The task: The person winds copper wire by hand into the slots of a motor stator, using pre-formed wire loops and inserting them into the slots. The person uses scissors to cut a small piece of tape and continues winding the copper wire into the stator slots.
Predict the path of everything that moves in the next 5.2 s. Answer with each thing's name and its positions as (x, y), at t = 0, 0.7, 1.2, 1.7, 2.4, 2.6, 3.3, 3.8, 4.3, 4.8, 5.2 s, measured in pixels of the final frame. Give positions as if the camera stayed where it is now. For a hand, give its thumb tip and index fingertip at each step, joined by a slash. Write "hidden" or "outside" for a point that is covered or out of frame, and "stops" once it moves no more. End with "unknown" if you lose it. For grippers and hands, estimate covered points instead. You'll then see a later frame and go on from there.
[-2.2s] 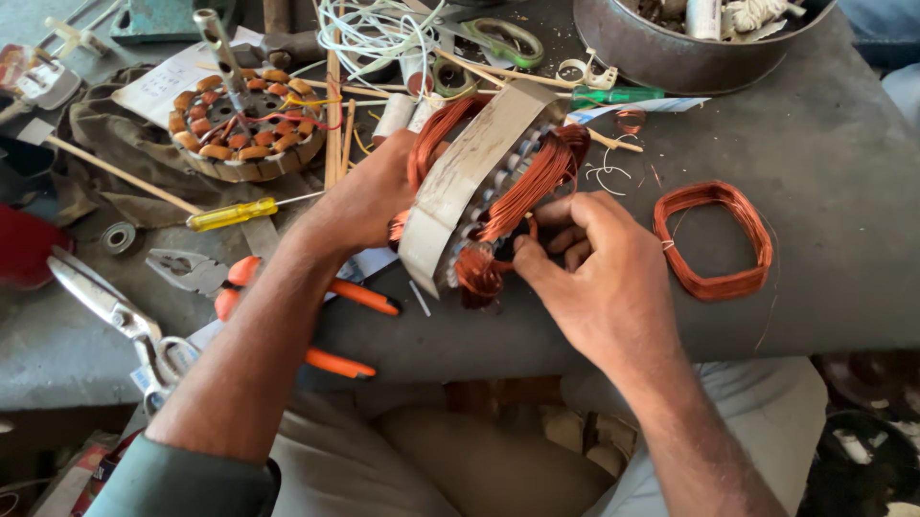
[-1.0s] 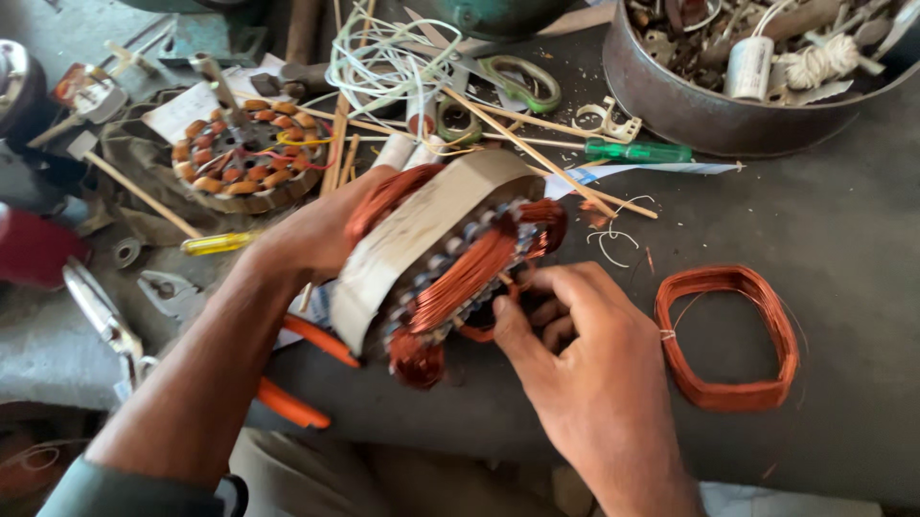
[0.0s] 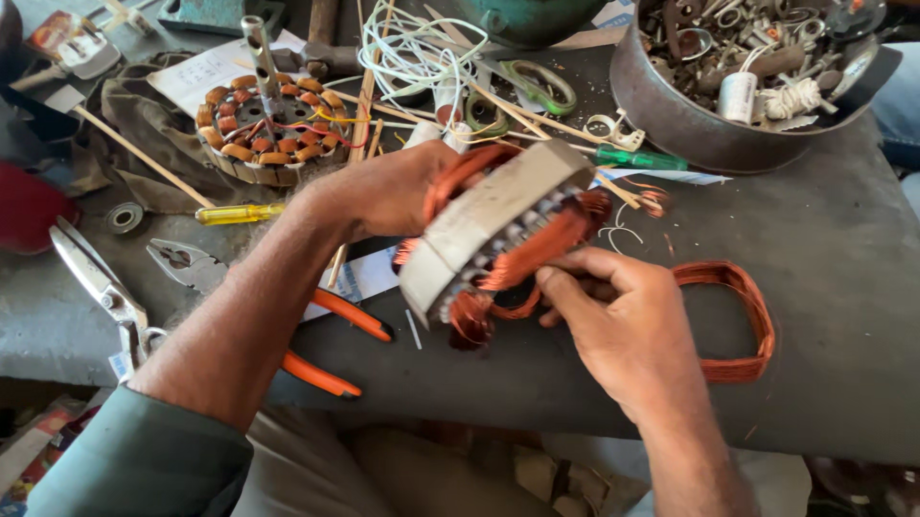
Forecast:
left hand: (475, 233)/(493, 206) (482, 228)/(495, 222) (470, 230)/(479, 228) (475, 228)/(490, 226) (488, 231)/(486, 218) (483, 225)/(479, 202) (481, 227)/(490, 214) (477, 226)/(480, 194) (481, 227)/(489, 200) (496, 221)/(510, 165) (465, 231)/(474, 218)
right hand: (544, 278)/(537, 273) (534, 250)/(537, 267) (540, 274)/(536, 263) (543, 267)/(536, 253) (537, 260)/(535, 251) (541, 263)/(541, 253) (547, 268)/(544, 266) (542, 271)/(544, 264) (544, 271)/(544, 267) (547, 271)/(552, 271) (548, 296)/(557, 272)

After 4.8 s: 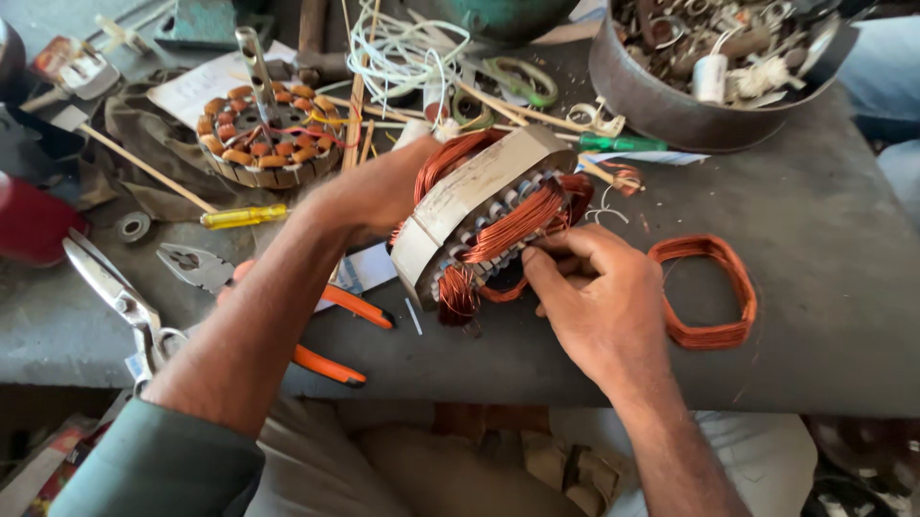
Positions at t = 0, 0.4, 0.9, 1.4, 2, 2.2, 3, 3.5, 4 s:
left hand: (481, 209)/(493, 157) (452, 221)/(460, 208) (446, 234)/(466, 212) (453, 236)/(466, 214) (450, 226)/(473, 175) (450, 237)/(493, 156) (461, 222)/(493, 186) (442, 224)/(472, 191) (422, 225)/(470, 178)
right hand: (530, 252)/(535, 253) (527, 272)/(535, 249) (524, 301)/(501, 280) (528, 297)/(500, 276) (479, 313)/(486, 292) (481, 312)/(493, 295) stops

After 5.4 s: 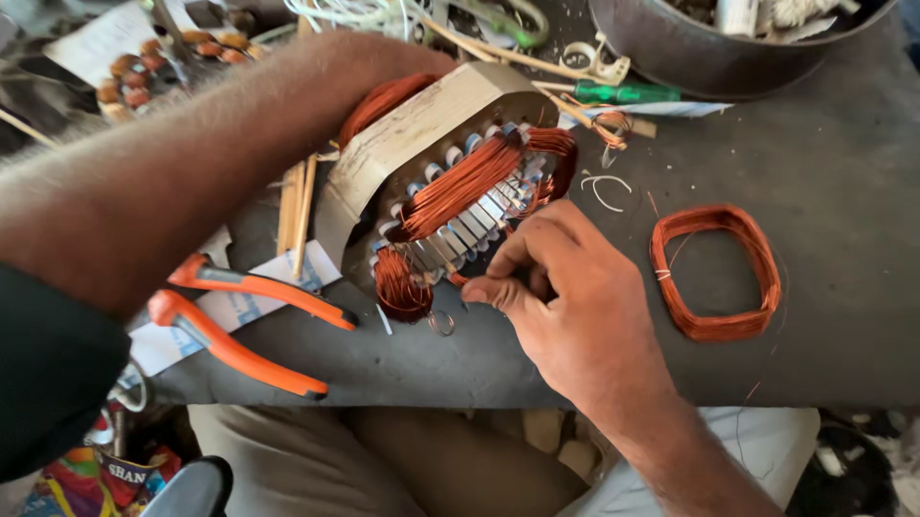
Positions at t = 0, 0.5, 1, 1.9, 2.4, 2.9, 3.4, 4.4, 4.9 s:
motor stator with copper windings: (448, 187) (469, 203) (516, 244) (471, 206) (472, 217) (475, 225) stops
tied copper wire loop: (714, 271) (714, 271) (714, 271) (714, 271) (714, 271) (714, 271) (728, 285) (767, 516) (654, 493)
left hand: (459, 133)/(466, 121) (451, 147)/(453, 136) (603, 189)/(598, 109) (513, 151)/(514, 166) (519, 141)/(541, 184) (230, 417)/(237, 391) (481, 496)/(482, 464) outside outside
right hand: (464, 296)/(506, 273) (486, 316)/(501, 262) (502, 297)/(493, 278) (487, 306)/(485, 286) (487, 317)/(491, 299) (582, 298)/(586, 273) (691, 363)/(724, 330) outside/(829, 467) outside/(693, 489)

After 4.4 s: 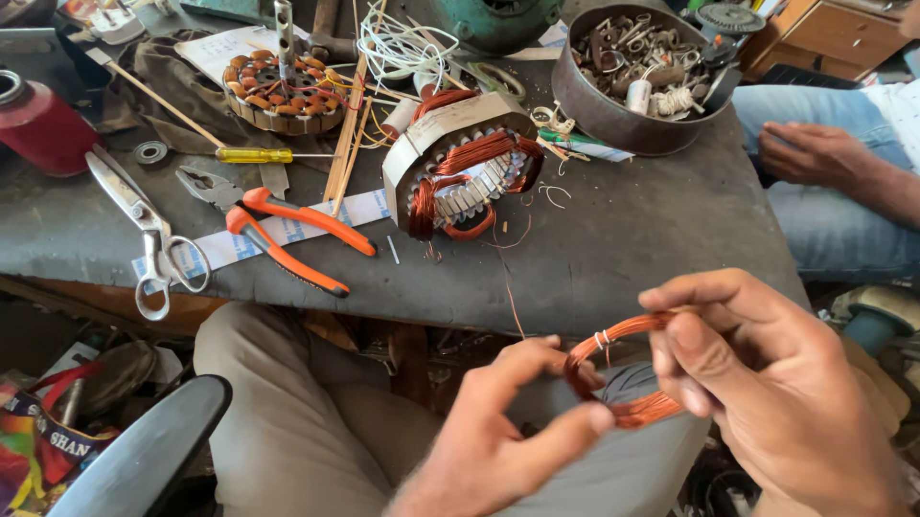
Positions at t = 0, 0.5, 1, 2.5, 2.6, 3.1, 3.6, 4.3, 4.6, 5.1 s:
tied copper wire loop: (632, 371) (562, 347) (548, 370) (506, 353) (506, 348) (542, 337) (556, 289) (613, 325) (555, 346) (548, 365)
left hand: (609, 424)/(585, 366) (527, 349)/(543, 343) (543, 392)/(511, 355) (447, 303)/(473, 339) (449, 293)/(473, 325) (476, 299)/(509, 325) (453, 309)/(467, 285) (546, 399)/(538, 366) (544, 397)/(525, 321) (451, 368)/(497, 351)
right hand: (686, 331)/(657, 313) (607, 321)/(577, 301) (581, 369)/(568, 345) (539, 348)/(524, 312) (548, 327)/(519, 293) (595, 280)/(575, 273) (616, 272)/(582, 262) (627, 340)/(610, 317) (621, 336)/(593, 319) (616, 347)/(592, 331)

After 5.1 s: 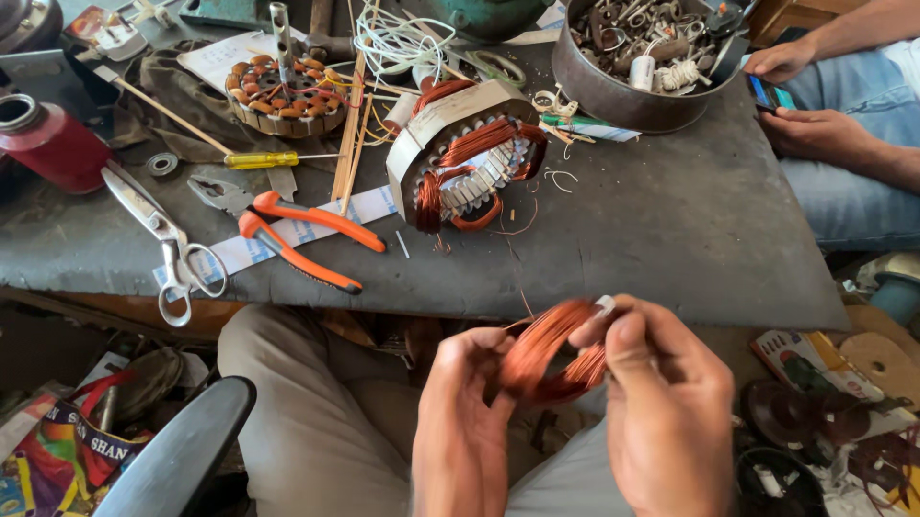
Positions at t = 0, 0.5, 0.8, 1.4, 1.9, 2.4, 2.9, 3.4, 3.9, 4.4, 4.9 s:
tied copper wire loop: (558, 352) (585, 310) (546, 319) (500, 333) (504, 311) (584, 249) (586, 264) (536, 248) (493, 281) (481, 267) (548, 296)
left hand: (459, 359)/(505, 340) (565, 400)/(560, 329) (525, 352)/(546, 329) (496, 332)/(481, 336) (498, 297)/(508, 303) (479, 226)/(505, 220) (565, 228)/(564, 229) (503, 234)/(521, 247) (460, 261)/(480, 273) (456, 258)/(468, 271) (540, 298)/(526, 313)
right hand: (626, 332)/(602, 315) (610, 341)/(590, 329) (570, 353)/(551, 339) (517, 352)/(528, 257) (524, 308)/(521, 264) (581, 235)/(557, 232) (561, 256)/(532, 249) (572, 255)/(551, 221) (536, 234)/(557, 191) (620, 191)/(638, 159) (559, 288)/(557, 243)

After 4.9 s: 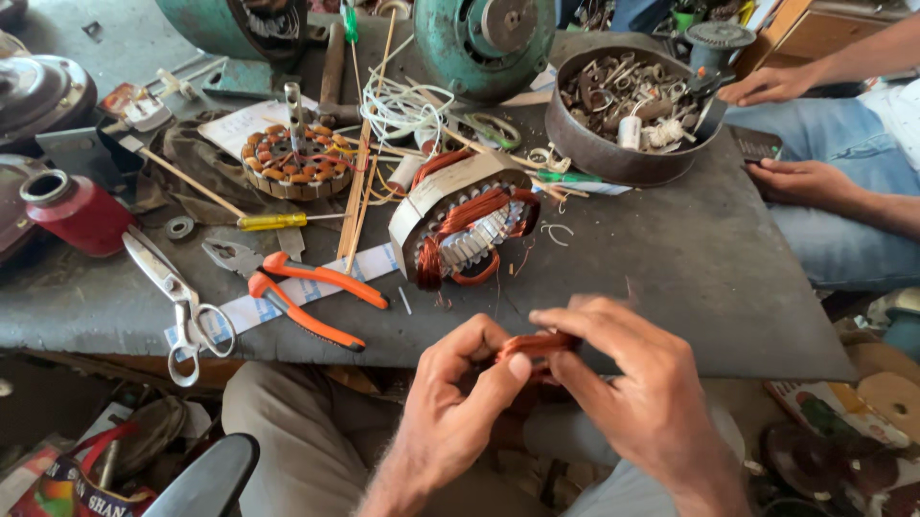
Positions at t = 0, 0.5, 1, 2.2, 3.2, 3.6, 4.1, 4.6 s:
tied copper wire loop: (536, 355) (511, 340) (469, 313) (533, 338) (516, 310) (503, 320) (527, 297) (510, 309)
left hand: (529, 358)/(517, 371) (512, 296)/(516, 320) (434, 256)/(445, 295) (540, 288)/(534, 311) (503, 268)/(529, 257) (439, 236)/(481, 271) (464, 249)/(509, 242) (440, 254)/(496, 295)
right hand: (547, 347)/(544, 304) (565, 342)/(564, 315) (655, 332)/(657, 321) (554, 321)/(579, 282) (514, 387)/(543, 341) (490, 388)/(521, 360) (513, 361)/(555, 355) (511, 374)/(533, 347)

